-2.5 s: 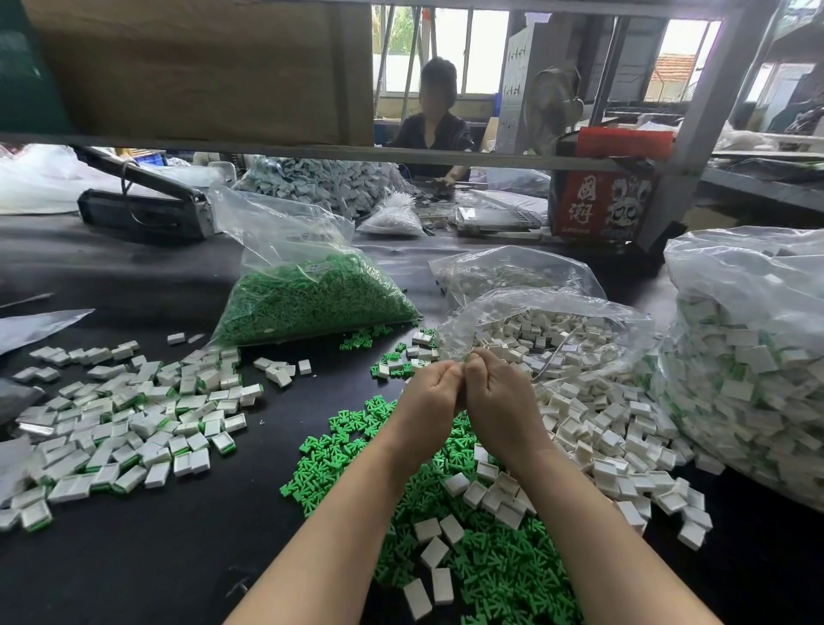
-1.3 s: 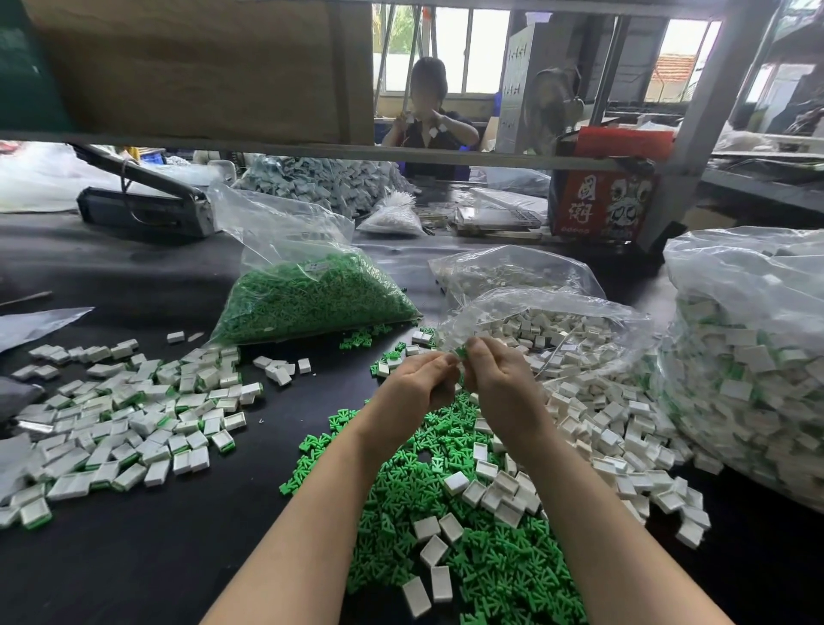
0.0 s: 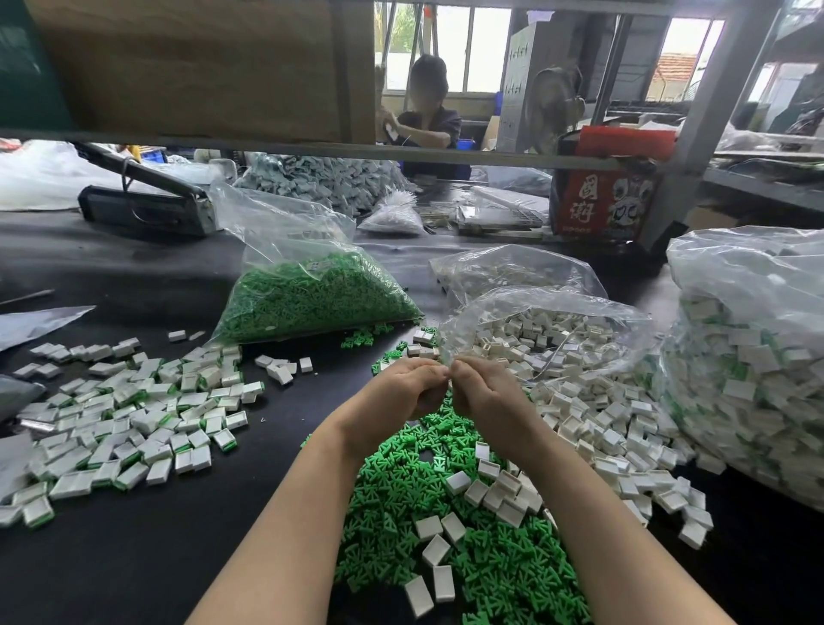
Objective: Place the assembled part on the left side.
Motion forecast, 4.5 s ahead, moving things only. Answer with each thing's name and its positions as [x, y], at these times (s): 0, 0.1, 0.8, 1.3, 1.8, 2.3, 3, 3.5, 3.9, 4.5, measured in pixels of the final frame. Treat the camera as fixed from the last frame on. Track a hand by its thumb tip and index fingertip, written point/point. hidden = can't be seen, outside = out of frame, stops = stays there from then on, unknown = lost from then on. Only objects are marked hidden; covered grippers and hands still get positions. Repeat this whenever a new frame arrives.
left hand: [445, 371]/[434, 390] [449, 371]/[433, 389] [447, 368]/[452, 387] [449, 366]/[444, 388] [444, 370]/[448, 393] [457, 370]/[476, 395] [446, 360]/[444, 384] [451, 357]/[462, 375] [454, 363]/[478, 383] [459, 360]/[481, 374]
right hand: [450, 359]/[439, 394] [450, 358]/[448, 397] [450, 364]/[448, 396] [455, 352]/[453, 392] [446, 362]/[453, 394] [460, 358]/[457, 387] [466, 343]/[455, 374] [464, 340]/[458, 375] [461, 355]/[458, 384] [464, 350]/[454, 377]

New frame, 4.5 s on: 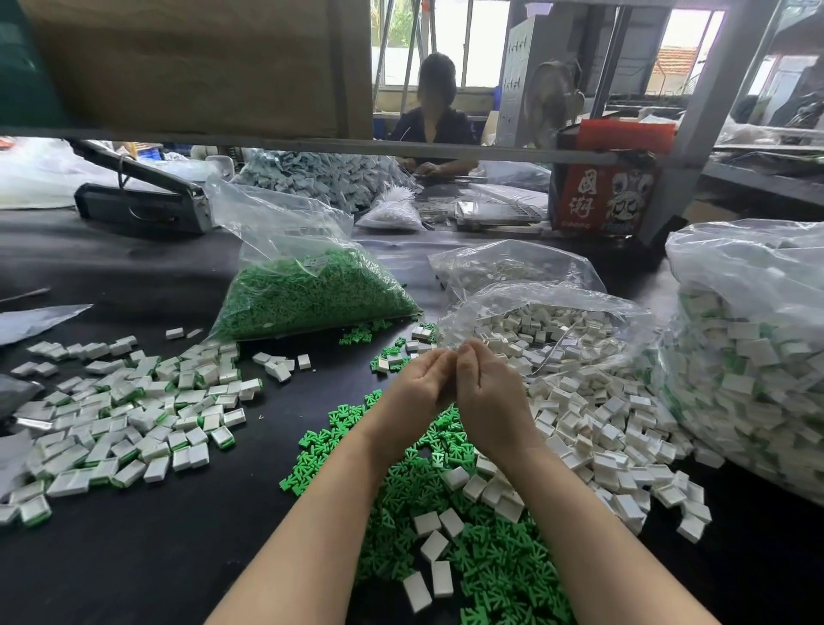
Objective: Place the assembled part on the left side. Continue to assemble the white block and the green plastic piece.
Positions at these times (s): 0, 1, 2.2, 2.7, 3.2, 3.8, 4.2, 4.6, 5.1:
white plastic block: hidden hidden hidden hidden [442, 348] [353, 368] [303, 379] [261, 389] [261, 389]
left hand: [457, 356]/[479, 370] [447, 347]/[456, 344] [452, 352]/[455, 364] [448, 350]/[447, 363] [443, 345]/[456, 344] [275, 376]/[279, 370] [331, 356]/[338, 346] [407, 394]/[414, 377] [407, 395]/[410, 383]
right hand: [461, 346]/[452, 373] [460, 329]/[419, 359] [442, 349]/[420, 370] [455, 336]/[434, 376] [460, 332]/[442, 370] [457, 352]/[450, 376] [450, 380]/[455, 373] [424, 406]/[430, 389] [406, 413]/[417, 394]

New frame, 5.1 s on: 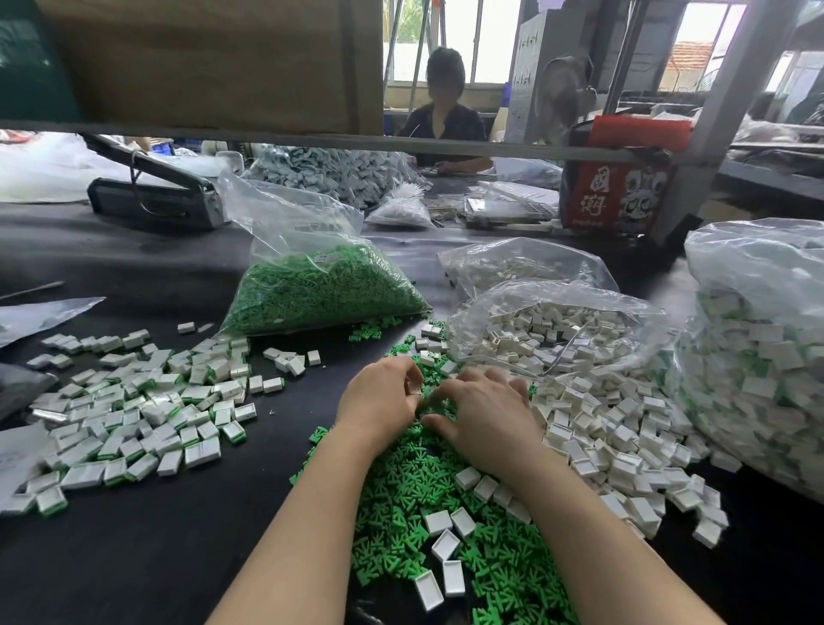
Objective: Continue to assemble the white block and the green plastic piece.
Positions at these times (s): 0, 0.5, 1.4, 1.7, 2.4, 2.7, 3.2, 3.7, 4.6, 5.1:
white plastic block: hidden hidden [441, 361] [438, 362] [434, 342] [439, 339] hidden hidden hidden hidden
left hand: [418, 392]/[421, 381] [435, 396]/[430, 380] [460, 375]/[441, 353] [458, 372]/[450, 358] [442, 345]/[435, 341] [441, 343]/[440, 336] [455, 348]/[453, 341] [456, 356]/[452, 351] [455, 370]/[455, 391] [454, 376]/[463, 394]
right hand: [417, 411]/[428, 392] [440, 397]/[442, 392] [461, 348]/[462, 345] [463, 346]/[464, 337] [461, 342]/[464, 334] [465, 340]/[468, 331] [460, 343]/[466, 333] [464, 348]/[461, 368] [457, 359]/[450, 392] [453, 365]/[449, 400]

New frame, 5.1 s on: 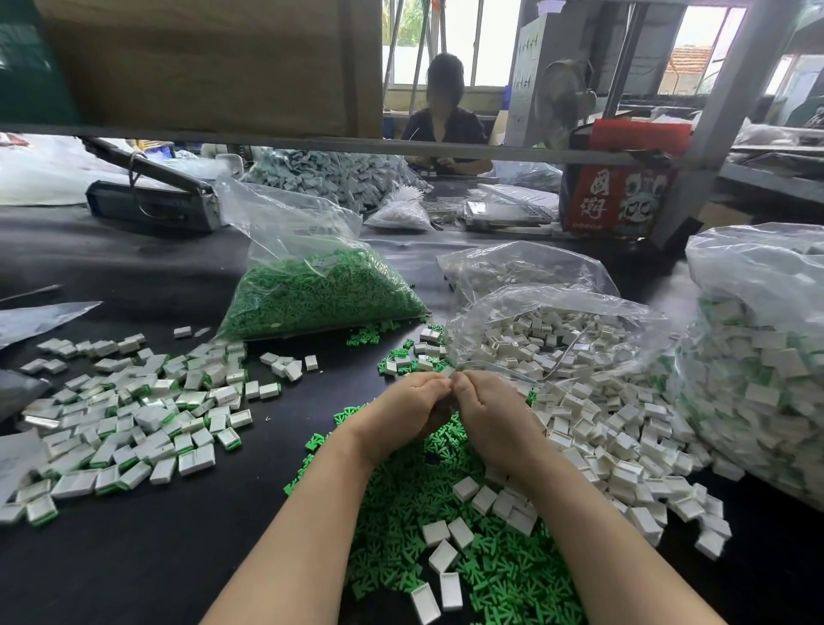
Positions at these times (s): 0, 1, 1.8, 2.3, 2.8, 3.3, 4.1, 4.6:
left hand: [452, 382]/[461, 401] [451, 376]/[470, 394] [458, 350]/[471, 351] [453, 351]/[463, 356] [455, 348]/[461, 363] [463, 351]/[473, 363] [463, 358]/[476, 365] [454, 355]/[469, 353]
right hand: [451, 372]/[447, 407] [452, 368]/[447, 391] [468, 334]/[427, 373] [461, 335]/[432, 377] [453, 337]/[429, 369] [453, 344]/[433, 383] [450, 349]/[434, 390] [475, 330]/[459, 377]

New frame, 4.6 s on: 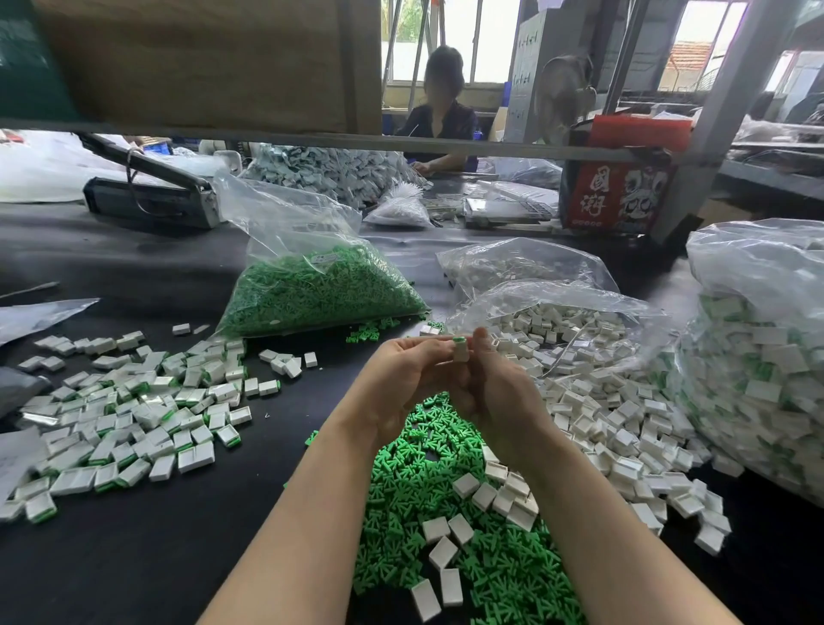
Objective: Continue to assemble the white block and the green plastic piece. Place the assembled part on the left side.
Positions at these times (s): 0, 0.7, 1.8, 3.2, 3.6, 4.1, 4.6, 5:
left hand: [455, 351]/[469, 349] [294, 363]/[286, 368] [401, 382]/[405, 381] [434, 359]/[429, 344] [440, 357]/[438, 343] [441, 352]/[444, 340] [439, 357]/[446, 343] [445, 361]/[445, 354]
right hand: [475, 327]/[459, 374] [488, 341]/[484, 368] [419, 409]/[419, 392] [452, 354]/[454, 344] [461, 351]/[463, 337] [455, 351]/[452, 341] [446, 357]/[447, 352] [452, 353]/[452, 376]

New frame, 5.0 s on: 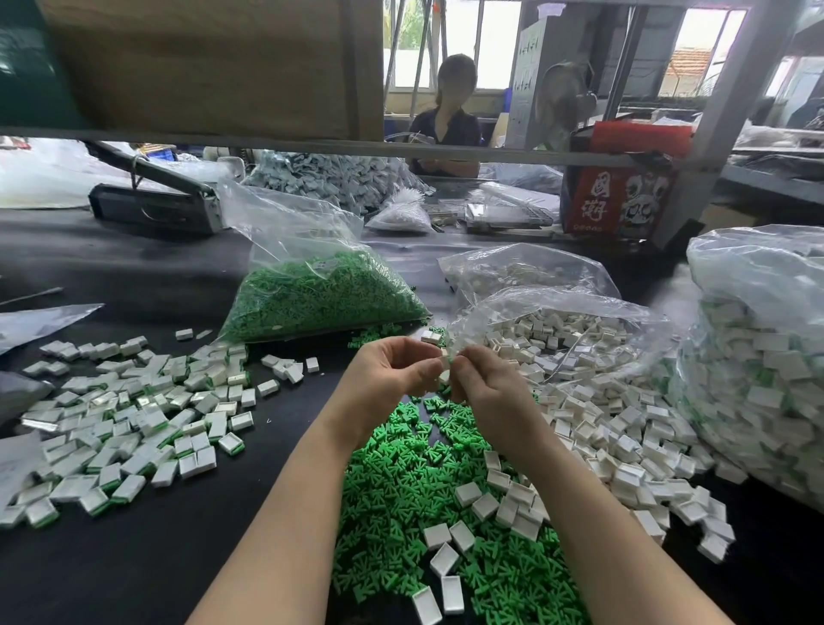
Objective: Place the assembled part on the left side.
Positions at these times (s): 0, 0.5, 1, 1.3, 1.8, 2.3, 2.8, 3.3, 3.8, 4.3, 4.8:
left hand: [446, 367]/[446, 360] [451, 374]/[450, 390] [447, 377]/[459, 393] [447, 383]/[462, 394] [433, 374]/[419, 389] [451, 364]/[450, 381] [451, 362]/[447, 386] [450, 357]/[451, 379] [452, 363]/[447, 384] [451, 370]/[460, 374] [450, 365]/[454, 384]
right hand: [453, 359]/[453, 382] [452, 371]/[452, 389] [446, 374]/[444, 391] [445, 380]/[443, 397] [436, 369]/[445, 388] [460, 340]/[464, 384] [459, 340]/[459, 385] [462, 333]/[458, 379] [455, 342]/[458, 382] [451, 348]/[464, 389] [452, 344]/[450, 384]

